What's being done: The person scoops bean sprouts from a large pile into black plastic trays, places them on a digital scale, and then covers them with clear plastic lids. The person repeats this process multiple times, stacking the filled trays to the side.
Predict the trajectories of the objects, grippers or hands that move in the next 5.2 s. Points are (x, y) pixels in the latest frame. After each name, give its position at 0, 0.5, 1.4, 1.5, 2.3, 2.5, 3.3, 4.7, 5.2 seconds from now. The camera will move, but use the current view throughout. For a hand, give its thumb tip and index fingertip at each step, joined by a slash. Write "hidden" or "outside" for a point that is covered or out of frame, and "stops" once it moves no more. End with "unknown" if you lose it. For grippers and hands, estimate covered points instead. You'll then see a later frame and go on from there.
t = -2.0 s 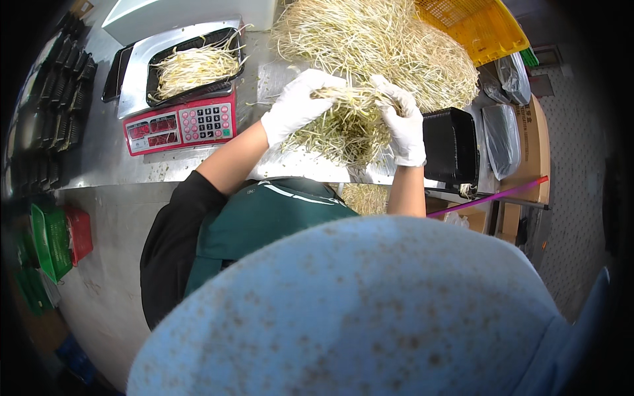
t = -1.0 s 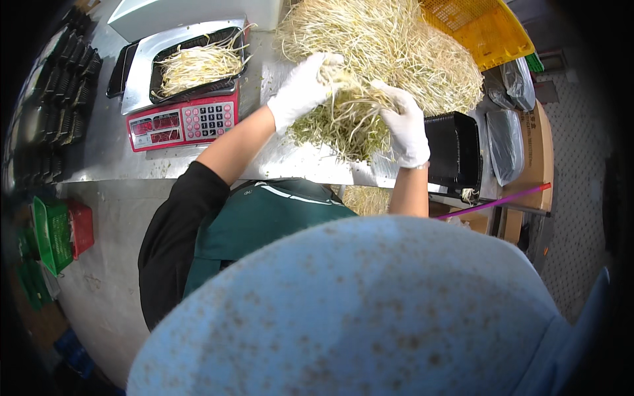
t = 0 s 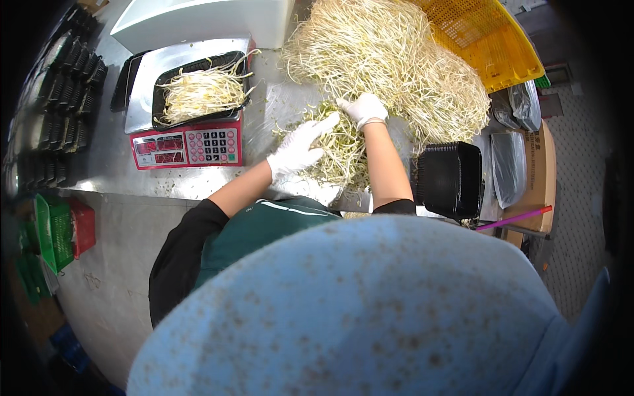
handful of loose bean sprouts: (335, 148) (335, 158) (335, 158) (336, 159) (333, 156) (333, 156) (333, 164) (327, 142) (318, 160)
pile of green bean husks and scraps: (337, 124) (352, 130) (337, 135) (341, 136) stops
left hand: (326, 150)/(338, 118) (354, 131)/(353, 125) (328, 128)/(331, 107) (333, 132)/(336, 111) (285, 152)/(289, 134) (291, 155)/(296, 137) (315, 179)/(331, 136) (310, 150)/(312, 137) (312, 144)/(317, 133)
right hand: (339, 103)/(363, 103) (357, 149)/(363, 130) (356, 110)/(378, 116) (353, 105)/(377, 111) (378, 127)/(382, 127) (369, 106)/(391, 112) (333, 180)/(343, 153) (340, 160)/(354, 126) (323, 145)/(327, 135)

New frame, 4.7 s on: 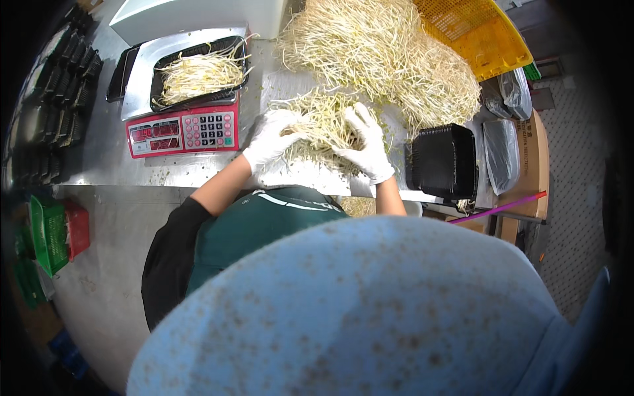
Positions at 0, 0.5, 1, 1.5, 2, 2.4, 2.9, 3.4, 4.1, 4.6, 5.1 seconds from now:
handful of loose bean sprouts: (323, 124) (314, 143) (310, 139) (343, 128) (334, 138) (318, 129) (311, 128) (319, 121) (372, 131) (314, 141) (435, 139)
left hand: (306, 135)/(307, 122) (308, 128)/(312, 118) (295, 161)/(294, 113) (325, 130)/(331, 112) (310, 149)/(312, 112) (300, 137)/(294, 114) (286, 167)/(289, 140) (311, 131)/(317, 95) (298, 131)/(307, 104) (296, 157)/(300, 128) (298, 162)/(287, 120)
right hand: (336, 143)/(348, 109) (319, 130)/(322, 120) (321, 137)/(332, 117) (352, 140)/(361, 117) (327, 167)/(357, 140) (333, 155)/(351, 136) (327, 125)/(351, 98) (328, 137)/(341, 106) (371, 144)/(381, 120) (311, 164)/(337, 119) (432, 143)/(438, 118)

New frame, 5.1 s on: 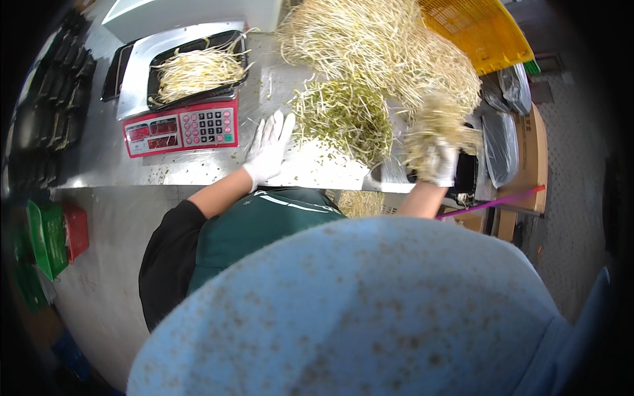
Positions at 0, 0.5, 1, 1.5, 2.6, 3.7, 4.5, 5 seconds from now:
handful of loose bean sprouts: (438, 134) (459, 147) (458, 152) stops
pile of green bean husks and scraps: (344, 119) (344, 119) (357, 120) (397, 219) (354, 125) (365, 253) hidden hidden
white plastic basket of scraps: (374, 204) (374, 204) (374, 204) (374, 204) (374, 204) (369, 243) (377, 211) hidden
left hand: (299, 155)/(288, 114) (336, 108)/(330, 87) (315, 159)/(313, 105) (360, 238)/(395, 210) (347, 115)/(361, 96) (356, 226)/(390, 209) (283, 155)/(284, 154) (276, 140)/(284, 144)
right hand: (435, 138)/(440, 113) (466, 154)/(481, 141) (376, 106)/(380, 91) (406, 221)/(403, 216) (350, 115)/(374, 97) (353, 268)/(369, 265) (392, 194)/(394, 192) (339, 46)/(355, 27)

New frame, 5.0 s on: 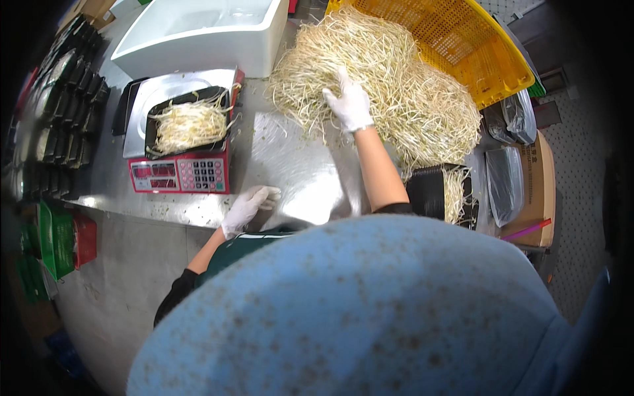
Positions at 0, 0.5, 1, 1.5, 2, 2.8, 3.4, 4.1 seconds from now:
handful of loose bean sprouts: (455, 195) (455, 195) (455, 195) (456, 192) (436, 176) stops
stack of black plastic trays: (438, 194) (438, 194) (438, 194) (438, 202) (423, 175) stops
bundle of long pale bean sprouts: hidden (394, 116) (362, 129) (326, 152) (334, 150) (325, 141) (322, 149) (347, 171)
left hand: (267, 190)/(276, 193) (269, 173)/(277, 182) (273, 176)/(282, 181) (275, 185)/(289, 167) (291, 154)/(308, 125) (294, 138)/(307, 119) (271, 153)/(286, 115) (315, 160)/(332, 142)
right hand: (329, 92)/(345, 71) (396, 118)/(406, 99) (338, 118)/(340, 104) (439, 207)/(451, 197) (366, 181)/(387, 140) (346, 144)/(351, 117) (345, 174)/(362, 134) (462, 219)/(475, 211)

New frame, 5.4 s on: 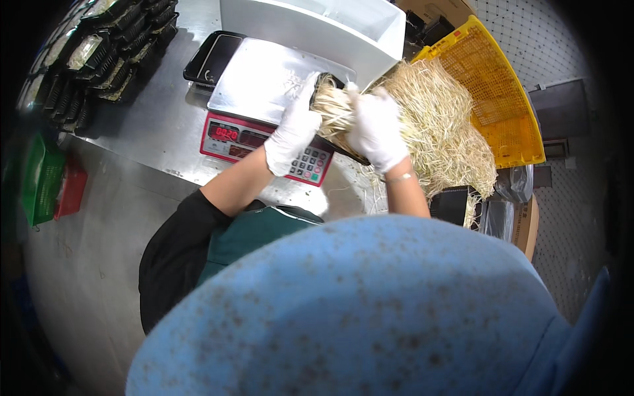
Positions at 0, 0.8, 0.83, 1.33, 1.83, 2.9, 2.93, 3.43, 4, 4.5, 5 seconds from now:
black plastic tray of bean sprouts: (342, 119) (329, 120) (327, 119) (324, 117) (316, 114) (320, 116) (322, 116) (323, 116) (318, 105) (316, 103) (312, 103)
bundle of long pale bean sprouts: (337, 109) (347, 127) (347, 126) (348, 127) (319, 114) (341, 124) (343, 123) (325, 117) (325, 108) (324, 98) (331, 104)
left hand: (313, 114)/(316, 77) (332, 148)/(345, 95) (332, 147)/(345, 95) (327, 140)/(340, 100) (266, 94)/(259, 46) (328, 139)/(338, 87) (327, 138)/(339, 86) (270, 80)/(268, 61) (331, 118)/(334, 84) (322, 121)/(325, 82) (324, 130)/(325, 93)
right hand: (356, 124)/(356, 91) (360, 143)/(365, 107) (361, 141)/(364, 104) (401, 172)/(396, 152) (421, 157)/(421, 124) (363, 177)/(383, 149) (356, 183)/(382, 152) (394, 143)/(404, 124) (329, 92)/(337, 91) (313, 100)/(329, 83) (356, 14)/(363, 22)

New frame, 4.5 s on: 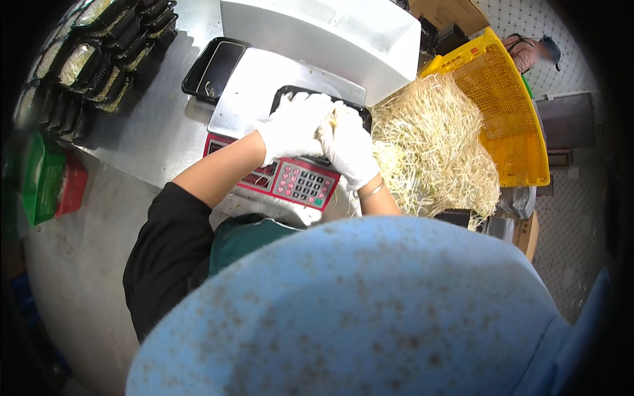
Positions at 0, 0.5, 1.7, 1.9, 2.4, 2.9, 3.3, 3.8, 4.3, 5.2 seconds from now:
black plastic tray of bean sprouts: (321, 127) (317, 126) (301, 119) (305, 126) (318, 131) (318, 137) (318, 137) (310, 129) (308, 125) (276, 125)
clear plastic lid: hidden hidden (358, 35) (353, 35) (414, 23) (342, 213) (348, 125) (313, 124) (311, 122) (293, 112)
bundle of long pale bean sprouts: (330, 123) (337, 129) hidden hidden (341, 133) (323, 157) (323, 157) (306, 131) (304, 126) (255, 142)
left hand: (327, 147)/(331, 104) (329, 157)/(330, 115) (324, 133)/(327, 117) (317, 137)/(324, 118) (325, 158)/(329, 105) (332, 205)/(346, 187) (340, 94)/(338, 89) (292, 86)/(299, 85) (290, 89)/(298, 63) (274, 118)/(281, 127)
right hand: (318, 124)/(335, 103) (366, 22)/(372, 31) (361, 49)/(354, 28) (362, 45)/(360, 37) (437, 39)/(429, 38) (360, 201)/(356, 196) (392, 120)/(388, 118) (363, 108)/(357, 104) (337, 111)/(347, 89) (309, 167)/(309, 157)

